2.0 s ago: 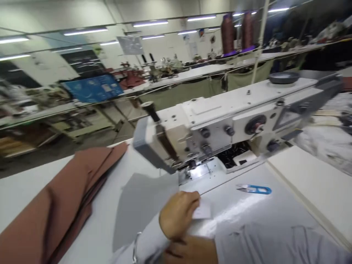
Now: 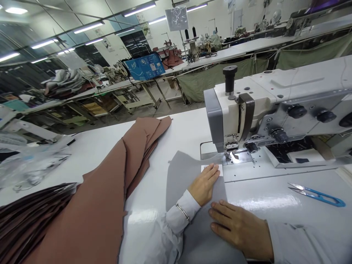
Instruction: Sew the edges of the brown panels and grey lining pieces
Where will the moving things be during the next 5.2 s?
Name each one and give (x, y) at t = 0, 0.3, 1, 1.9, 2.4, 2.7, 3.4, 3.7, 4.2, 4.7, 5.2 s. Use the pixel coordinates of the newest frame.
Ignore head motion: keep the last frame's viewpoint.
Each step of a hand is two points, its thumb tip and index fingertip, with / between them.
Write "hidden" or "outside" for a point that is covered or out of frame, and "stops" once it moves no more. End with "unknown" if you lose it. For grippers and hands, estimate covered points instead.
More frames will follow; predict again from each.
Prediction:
brown panel with grey backing: (201, 220) (201, 220) (209, 224) (219, 216) (219, 210) (220, 207) (229, 187) (235, 191) (192, 187) (183, 192) (184, 194)
white label: (212, 169) (212, 169) (215, 169) (218, 165) (220, 161) (216, 156) hidden hidden hidden hidden hidden
blue thread snips: (318, 195) (318, 195) (318, 195) (318, 195) (318, 195) (318, 195) (318, 195) (297, 186) (250, 191) (201, 196) (206, 180)
left hand: (211, 182)/(222, 173) (211, 183)/(221, 173) (216, 185)/(225, 175) (225, 180)/(232, 171) (222, 173)/(231, 165) (222, 167)/(228, 159) (227, 158)/(224, 152) (231, 162)/(224, 152) (199, 203)/(205, 183) (187, 215)/(195, 194) (186, 215)/(194, 193)
right hand: (220, 233)/(213, 226) (220, 232)/(212, 226) (230, 192)/(220, 190) (239, 188)/(229, 186) (238, 193)/(228, 189) (236, 188)/(227, 184) (238, 184)/(232, 174) (305, 193)/(298, 180) (263, 210)/(250, 200) (199, 200)/(197, 193) (200, 185)/(201, 181)

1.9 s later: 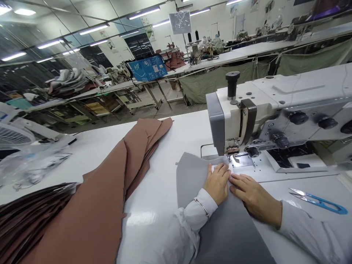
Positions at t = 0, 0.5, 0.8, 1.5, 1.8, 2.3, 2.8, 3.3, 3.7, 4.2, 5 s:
brown panel with grey backing: (220, 220) (219, 214) (220, 211) (230, 190) (236, 195) (193, 190) (184, 195) (185, 197) (187, 200) (184, 199) (187, 217)
white label: (219, 168) (221, 164) (218, 158) hidden hidden hidden hidden hidden hidden hidden hidden
blue thread snips: (320, 202) (320, 202) (320, 202) (320, 202) (299, 191) (251, 195) (202, 199) (207, 183) (206, 181) (192, 170) (188, 183)
left hand: (225, 184)/(233, 174) (223, 176)/(232, 168) (223, 170)/(229, 162) (228, 161)/(225, 155) (232, 165)/(225, 155) (200, 206)/(205, 186) (188, 219)/(195, 197) (187, 219)/(195, 197) (184, 218)/(191, 196) (183, 217)/(190, 195) (182, 184)/(184, 180)
right hand: (240, 192)/(230, 189) (239, 197)/(229, 192) (237, 192)/(228, 188) (239, 187)/(233, 177) (307, 199)/(300, 186) (265, 215)/(251, 204) (200, 204)/(198, 196) (201, 188)/(202, 184) (198, 182)/(198, 180) (185, 169)/(187, 168) (183, 180)/(182, 183)

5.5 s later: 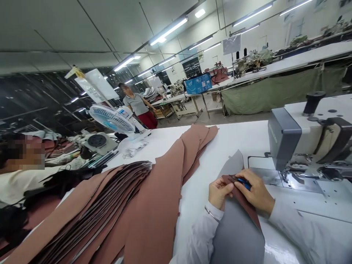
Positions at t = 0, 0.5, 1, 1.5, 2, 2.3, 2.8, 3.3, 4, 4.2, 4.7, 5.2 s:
brown panel with grey backing: (239, 220) (237, 219) (237, 221) (236, 195) (203, 191) (208, 206) (237, 215) (253, 214) (256, 217) (256, 214) (264, 216) (253, 191)
blue thread snips: (243, 183) (245, 188) (245, 188) (301, 218) outside stops
left hand: (234, 184)/(231, 184) (227, 180)/(226, 185) (228, 181)/(226, 187) (268, 230)/(256, 206) (189, 171)/(186, 175) (200, 172)/(198, 169) (259, 195)/(262, 178) (279, 200)/(285, 182) (280, 202)/(288, 196) (281, 194)/(287, 186) (281, 185)/(284, 180) (292, 205)/(286, 181)
right hand: (237, 182)/(236, 179) (240, 189)/(237, 185) (239, 186)/(238, 187) (294, 228)/(290, 207) outside (237, 212)/(222, 199) (255, 237)/(247, 231) (280, 226)/(266, 219) (284, 237)/(270, 233) (291, 230)/(275, 224) unknown

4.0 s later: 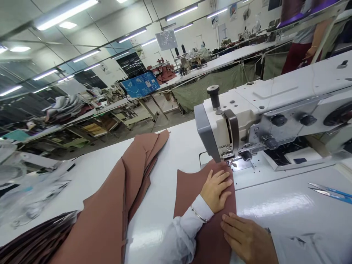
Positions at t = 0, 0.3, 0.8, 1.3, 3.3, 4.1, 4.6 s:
brown panel with grey backing: (209, 224) (210, 219) (219, 213) (205, 193) (207, 201) stops
left hand: (228, 193)/(233, 183) (228, 183)/(232, 174) (228, 175)/(229, 169) (237, 191)/(231, 169) (227, 235)/(235, 209) (234, 232)/(237, 207) (233, 233)/(238, 207)
right hand: (230, 236)/(222, 234) (235, 222)/(225, 221) unknown

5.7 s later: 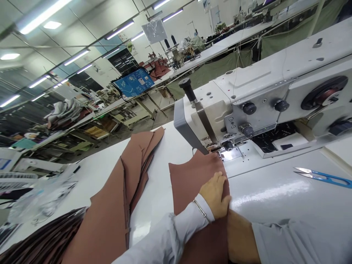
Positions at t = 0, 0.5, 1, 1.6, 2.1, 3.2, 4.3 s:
brown panel with grey backing: (197, 194) (196, 191) (196, 183) (195, 200) (197, 199) (205, 196) (210, 198)
left hand: (229, 202)/(227, 185) (226, 189)/(225, 178) (221, 190)/(221, 166) (214, 192)/(223, 170) (213, 190)/(223, 169) (217, 176)/(221, 167) (223, 172)/(222, 167)

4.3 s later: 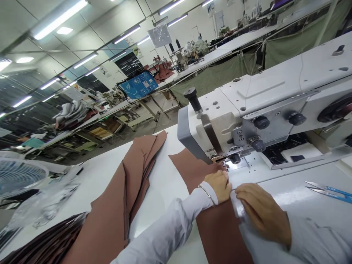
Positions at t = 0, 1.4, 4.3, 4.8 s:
brown panel with grey backing: (213, 211) (210, 191) hidden (220, 207)
left hand: (228, 183)/(227, 176) (226, 182)/(229, 176) (307, 170)/(327, 169) (221, 172)/(224, 168)
right hand: (240, 208)/(230, 200) (228, 235)/(224, 219) unknown

